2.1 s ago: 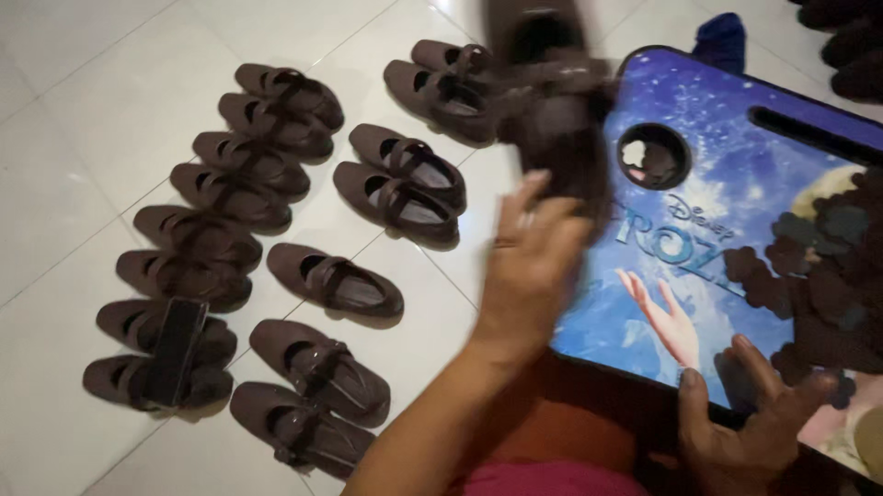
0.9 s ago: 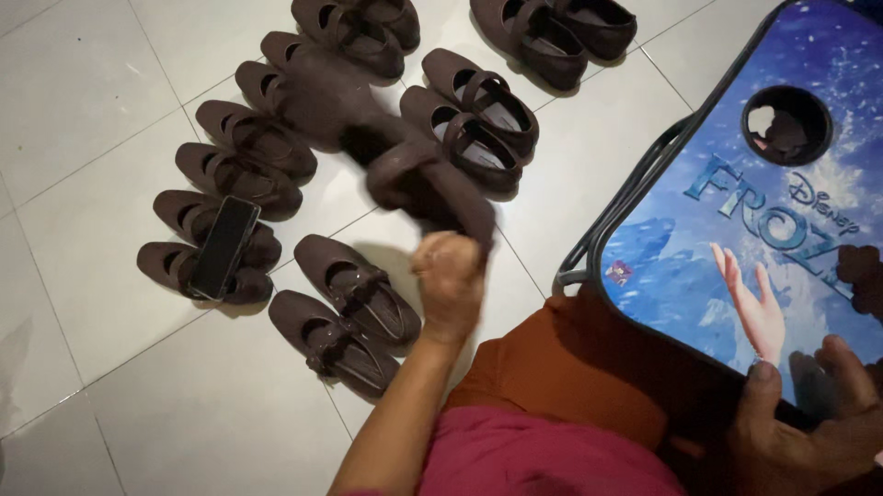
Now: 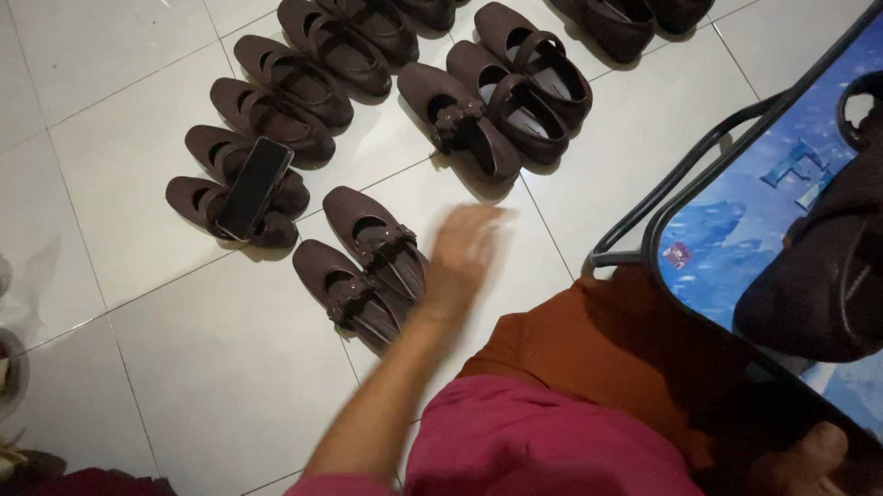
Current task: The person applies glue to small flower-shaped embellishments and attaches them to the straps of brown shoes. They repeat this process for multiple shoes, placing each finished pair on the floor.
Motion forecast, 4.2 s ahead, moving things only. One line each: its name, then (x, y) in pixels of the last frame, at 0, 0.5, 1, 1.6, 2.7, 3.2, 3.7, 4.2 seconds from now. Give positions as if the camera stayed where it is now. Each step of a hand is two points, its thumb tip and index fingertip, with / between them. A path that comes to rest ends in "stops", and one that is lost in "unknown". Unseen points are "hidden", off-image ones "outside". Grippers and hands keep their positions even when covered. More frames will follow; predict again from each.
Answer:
brown shoe with flowers on strap: (377, 244) (377, 244) (381, 221) (436, 218) hidden hidden hidden hidden
left hand: (494, 239)/(504, 222) (364, 225)/(366, 221) (381, 208)/(379, 224) (543, 226)/(541, 186) (721, 286)/(758, 271) outside outside outside
right hand: (801, 400)/(837, 387) (786, 409)/(819, 397) (785, 410)/(842, 405) outside outside outside outside outside

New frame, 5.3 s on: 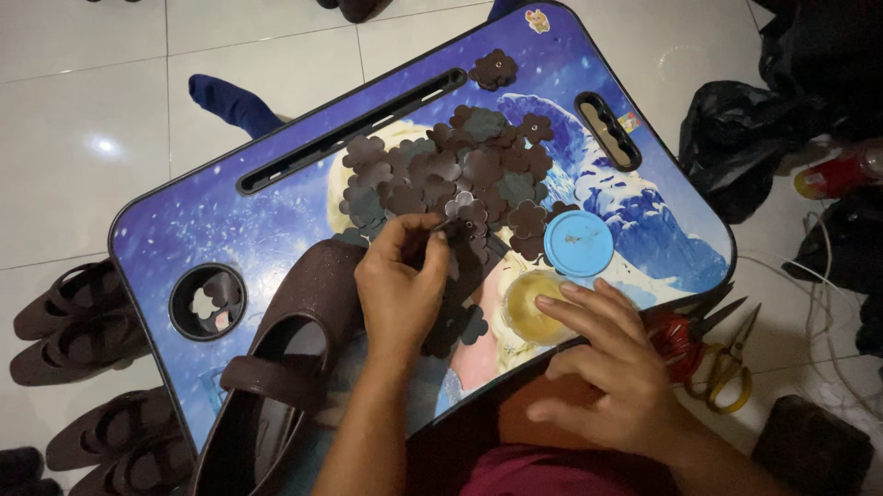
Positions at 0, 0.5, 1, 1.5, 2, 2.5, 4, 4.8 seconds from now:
small brown flower embellishment: (418, 245) (477, 325) (487, 352) (483, 360) (478, 360) (469, 370) (306, 394) (295, 385)
left hand: (436, 235)/(433, 223) (467, 333)/(457, 285) (468, 378)/(438, 313) (458, 378)/(436, 321) (452, 371)/(430, 317) (443, 375)/(426, 323) (312, 423)/(265, 402) (284, 399)/(266, 405)
right hand: (528, 411)/(560, 376) (549, 357)/(520, 346) (517, 382)/(482, 359) (522, 387)/(491, 373) (512, 395)/(477, 380) (522, 375)/(490, 362) (325, 390)/(302, 320) (315, 381)/(295, 312)

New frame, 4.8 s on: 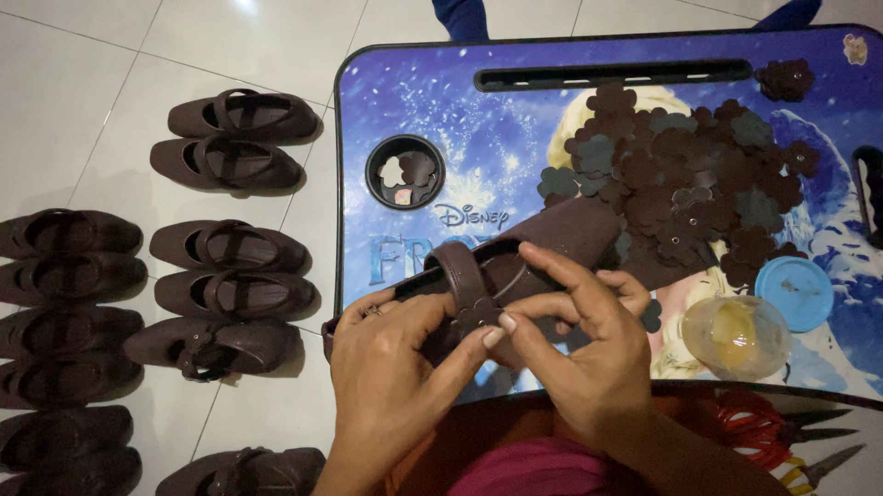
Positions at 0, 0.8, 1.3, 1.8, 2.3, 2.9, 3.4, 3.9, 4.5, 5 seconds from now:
brown Mary Jane shoe: (469, 282) (476, 289) (469, 326) (489, 326) (433, 284) stops
small brown flower embellishment: (480, 318) (492, 325) hidden hidden hidden (466, 237) stops
small brown flower embellishment: hidden hidden hidden hidden hidden (718, 359) (622, 393) (614, 379) (640, 385) (635, 388)
left hand: (495, 331)/(459, 325) (495, 332)/(472, 340) (514, 368)/(483, 364) (528, 400)/(476, 324) (445, 280)/(427, 283) (605, 423)/(586, 368) (619, 388)/(624, 377) (609, 379)/(615, 359) (622, 387)/(626, 349) (614, 394)/(615, 342)
right hand: (510, 325)/(525, 252) (550, 345)/(602, 262) (606, 426)/(648, 373) (789, 357)/(848, 313) (709, 244)/(720, 164) (740, 369)/(776, 363) (709, 393)/(755, 352) (704, 396)/(757, 371) (707, 443)/(714, 415) (690, 428)/(672, 389)

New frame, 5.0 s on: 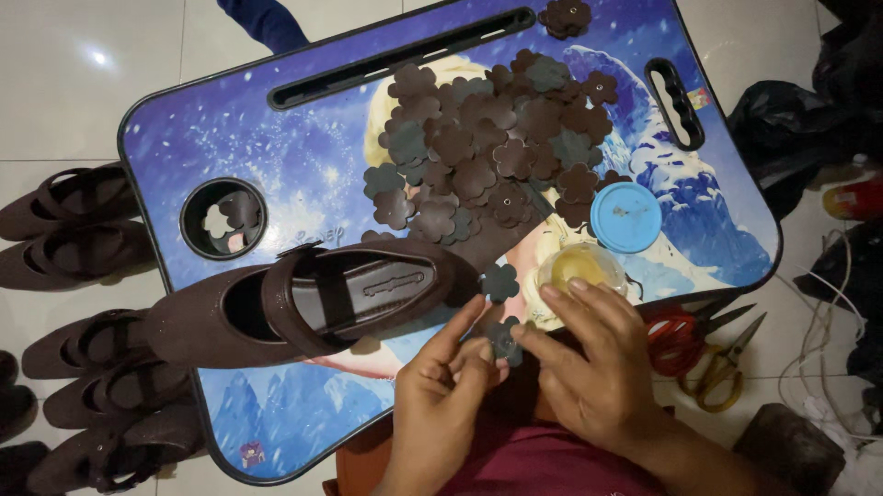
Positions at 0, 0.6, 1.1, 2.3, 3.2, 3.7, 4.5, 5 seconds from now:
brown Mary Jane shoe: (304, 303) (304, 303) (304, 303) (325, 314) (313, 315) (331, 343) (326, 356) (299, 321)
small brown flower embellishment: (299, 249) (299, 249) (299, 249) (290, 273) (282, 272) (302, 297) (310, 311) (284, 270)
small brown flower embellishment: (505, 339) (499, 342) (481, 366) (350, 368) (344, 351) (360, 384) (346, 365) (339, 356)
left hand: (485, 352)/(481, 301) (474, 350)/(468, 300) (451, 374)/(450, 320) (331, 387)/(310, 360) (338, 367)/(322, 360) (362, 388)/(329, 392) (374, 385)/(341, 385) (341, 375)/(267, 353)
right hand: (551, 360)/(518, 332) (537, 374)/(509, 351) (528, 361)/(503, 343) (375, 368)/(346, 286) (373, 351)/(348, 272) (429, 388)/(404, 312) (500, 225)/(464, 139) (522, 211)/(488, 131)

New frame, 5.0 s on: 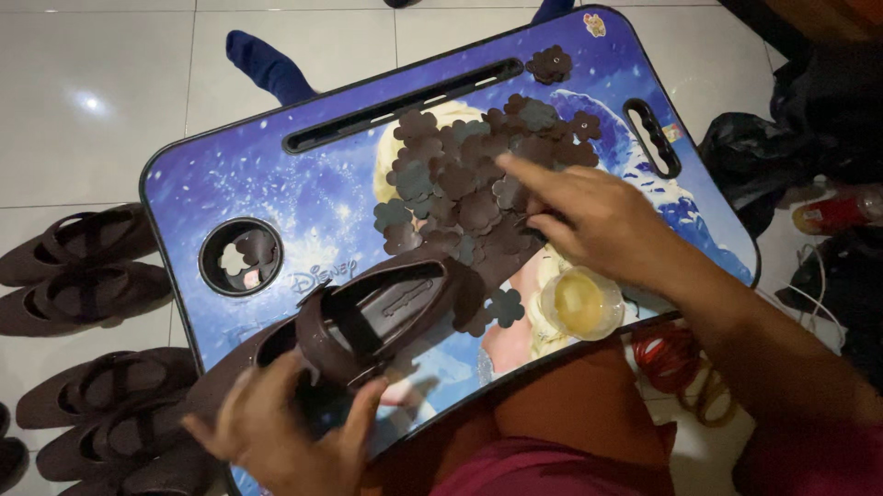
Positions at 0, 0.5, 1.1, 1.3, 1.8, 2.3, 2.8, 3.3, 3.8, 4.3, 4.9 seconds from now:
small brown flower embellishment: hidden (517, 363) (498, 356) (500, 354) (502, 351) (519, 352) (529, 358) (519, 363) (515, 364) (496, 391) (384, 387)
left hand: (369, 395)/(299, 375) (519, 365)/(529, 363) (503, 359)/(502, 332) (501, 358)/(506, 337) (502, 361)/(504, 337) (512, 361)/(508, 326) (508, 371)/(498, 317) (500, 373)/(486, 318) (490, 374)/(480, 319) (471, 393)/(465, 333) (325, 412)/(330, 393)
right hand: (535, 229)/(504, 157) (551, 394)/(549, 357) (558, 351)/(582, 307) (567, 355)/(596, 308) (582, 370)/(615, 335) (607, 404)/(603, 359) (561, 381)/(541, 361) (564, 388)/(532, 362) (555, 390)/(524, 368) (538, 374)/(533, 353) (432, 383)/(410, 313)

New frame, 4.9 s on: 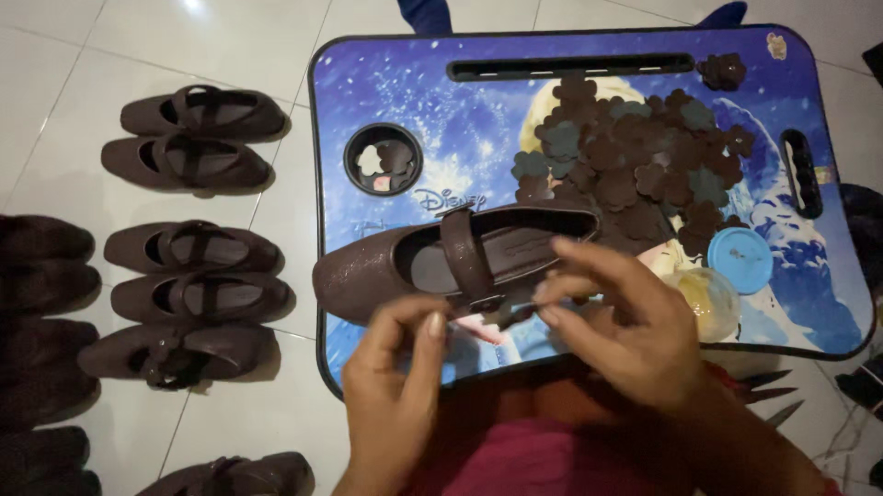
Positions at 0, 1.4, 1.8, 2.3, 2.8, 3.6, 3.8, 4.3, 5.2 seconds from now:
brown Mary Jane shoe: (455, 258) (457, 255) (440, 260) (437, 264) (449, 266) stops
small brown flower embellishment: (457, 208) (456, 205) (439, 218) (433, 227) (449, 216) stops
small brown flower embellishment: (513, 314) (477, 276) (460, 283) stops
small brown flower embellishment: (737, 141) (737, 141) (737, 141) (739, 132) (632, 308) (562, 352) (564, 352) (571, 348) (575, 354)
left hand: (441, 322)/(444, 307) (462, 278)/(421, 219) (448, 285)/(404, 221) (444, 294)/(414, 240) (519, 350)/(496, 294) (564, 346)/(566, 327) (564, 347)/(566, 328) (573, 345)/(574, 323) (572, 345)/(564, 307)
right hand: (556, 326)/(566, 253) (582, 272)/(614, 167) (788, 179)/(858, 89) (725, 146)/(765, 59) (663, 331)/(670, 319) (643, 344)/(683, 302) (649, 346)/(690, 309) (666, 378)/(711, 355) (638, 377)/(622, 340)

